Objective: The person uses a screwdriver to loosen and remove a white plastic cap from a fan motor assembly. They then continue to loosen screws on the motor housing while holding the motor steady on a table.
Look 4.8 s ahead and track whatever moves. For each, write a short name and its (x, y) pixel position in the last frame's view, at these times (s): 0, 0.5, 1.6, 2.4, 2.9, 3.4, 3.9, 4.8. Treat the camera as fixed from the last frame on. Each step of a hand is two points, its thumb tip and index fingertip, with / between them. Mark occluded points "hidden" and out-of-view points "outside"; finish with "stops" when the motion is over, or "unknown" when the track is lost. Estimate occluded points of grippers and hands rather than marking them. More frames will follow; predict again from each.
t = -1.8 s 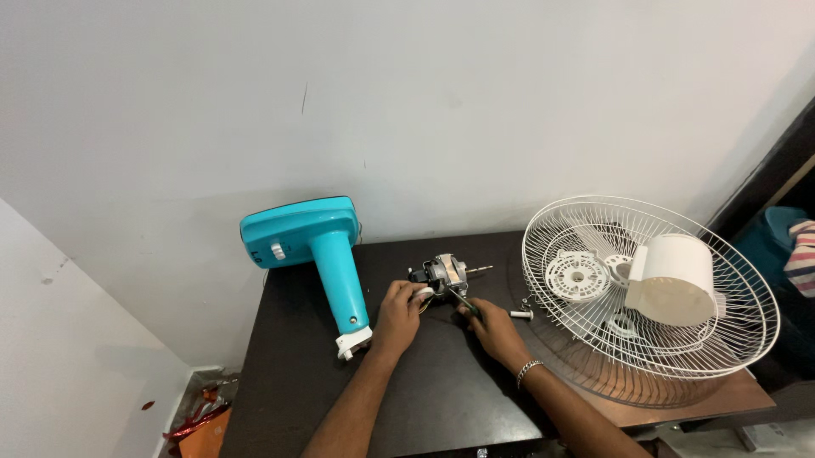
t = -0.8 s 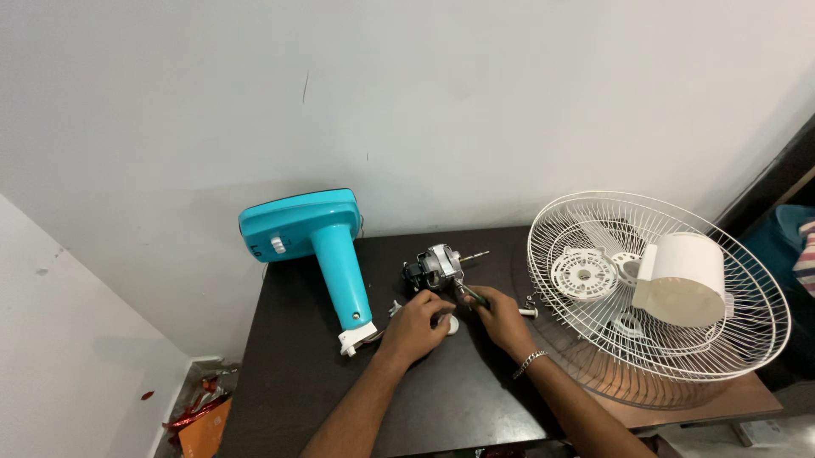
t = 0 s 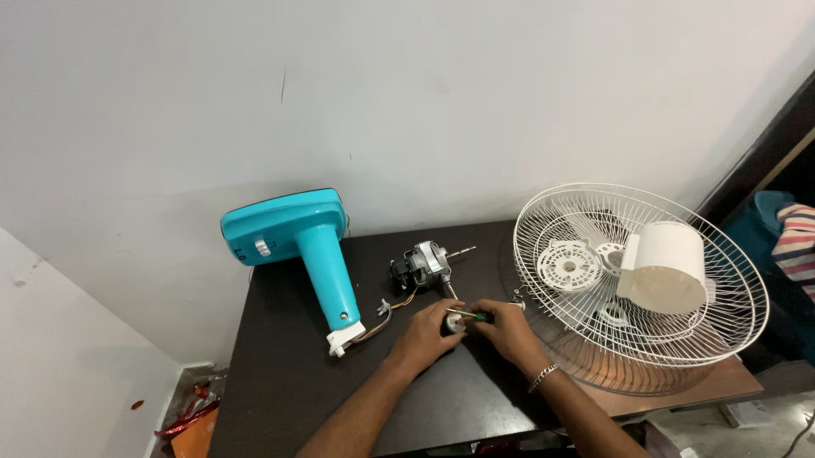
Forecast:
green-handled screwdriver: (474, 314) (511, 314) (559, 311) (510, 318) (460, 285) (469, 276) (485, 275) (484, 277)
small round white plastic cap: (455, 323) (488, 327) (516, 318) (517, 307) stops
left hand: (463, 337)/(460, 304) (497, 340)/(488, 298) (518, 332)/(508, 295) (444, 273)/(434, 257) (409, 294)/(389, 253) (409, 288)/(393, 255) (417, 287)/(404, 263) (411, 287)/(405, 261)
right hand: (469, 325)/(470, 314) (504, 323)/(506, 313) (547, 306)/(537, 318) (500, 323)/(507, 333) (440, 303)/(460, 297) (456, 283)/(465, 288) (471, 281)/(472, 283) (473, 284)/(461, 280)

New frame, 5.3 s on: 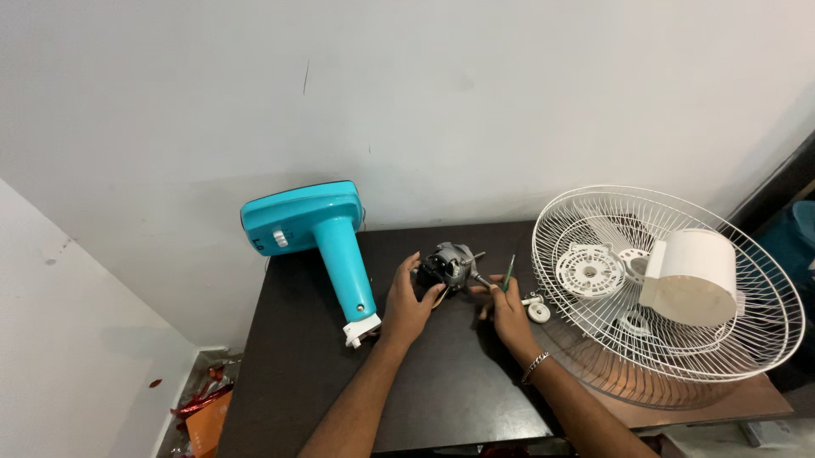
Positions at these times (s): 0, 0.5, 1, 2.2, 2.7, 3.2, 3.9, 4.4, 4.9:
green-handled screwdriver: (507, 279) (483, 258) (487, 266) (484, 272) (486, 274) (488, 277) (487, 269) (486, 290) (486, 294)
left hand: (443, 285)/(416, 252) (443, 292)/(416, 264) (453, 297)/(418, 261) (399, 315)/(392, 279) (431, 317)/(454, 257) (449, 317)/(445, 248) (452, 304)/(447, 248) (456, 305)/(447, 248) (452, 310)/(452, 254)
right hand: (495, 286)/(490, 282) (478, 271)/(474, 266) (484, 275)/(480, 263) (473, 275)/(483, 269) (444, 313)/(473, 286) (455, 299)/(474, 287) (488, 275)/(474, 266) (493, 281)/(477, 295) (490, 292)/(476, 299)

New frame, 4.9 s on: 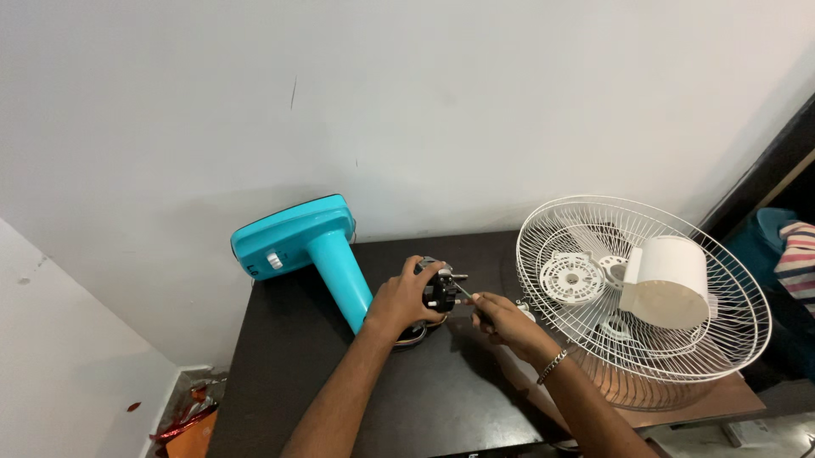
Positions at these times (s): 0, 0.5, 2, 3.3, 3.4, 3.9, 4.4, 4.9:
left hand: (441, 318)/(440, 263) (451, 308)/(439, 257) (450, 317)/(435, 261) (452, 312)/(441, 268) stops
right hand: (478, 299)/(465, 307) (477, 297)/(465, 303) (477, 294)/(459, 304) (466, 296)/(476, 311) (468, 299)/(478, 312) (477, 288)/(477, 305) (468, 290)/(475, 307) (462, 298)/(480, 312)

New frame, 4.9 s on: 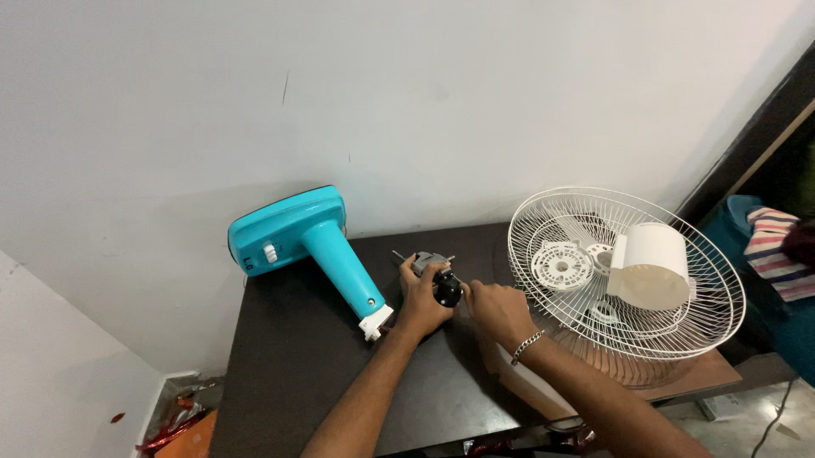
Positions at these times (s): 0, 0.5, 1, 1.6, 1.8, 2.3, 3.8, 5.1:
right hand: (461, 288)/(479, 301) (462, 290)/(481, 302) (469, 275)/(478, 295) (468, 282)/(473, 294) (463, 283)/(479, 295) (463, 284)/(479, 291) (478, 289)/(462, 294) (477, 295)/(479, 305)

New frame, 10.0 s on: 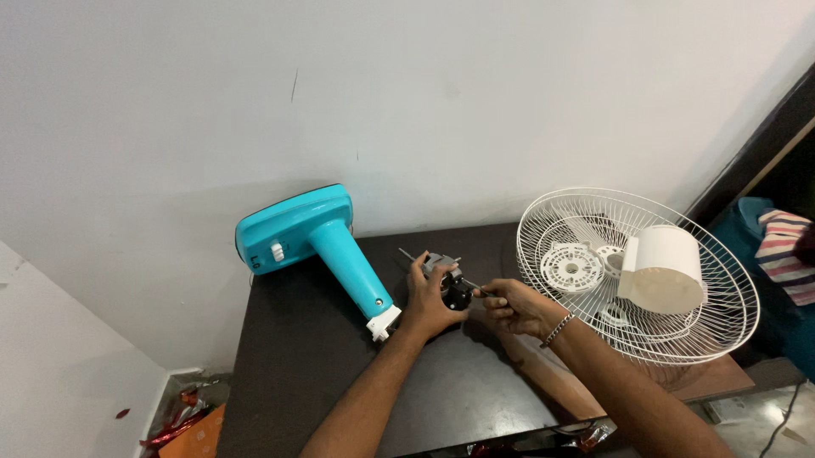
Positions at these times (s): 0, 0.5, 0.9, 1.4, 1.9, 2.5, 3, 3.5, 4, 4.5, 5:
green-handled screwdriver: (481, 290) (481, 295) (480, 300) (473, 290) (471, 287) (468, 281) (469, 278) (463, 274) (477, 282) (476, 283) (483, 295)
right hand: (488, 288)/(478, 295) (487, 292)/(477, 301) (479, 297)/(487, 310) (481, 284)/(483, 303) (475, 281)/(474, 300) (474, 282)/(483, 296) (473, 285)/(491, 299) (468, 280)/(486, 289) (481, 279)/(476, 287) (483, 279)/(481, 288) (487, 290)/(487, 301)

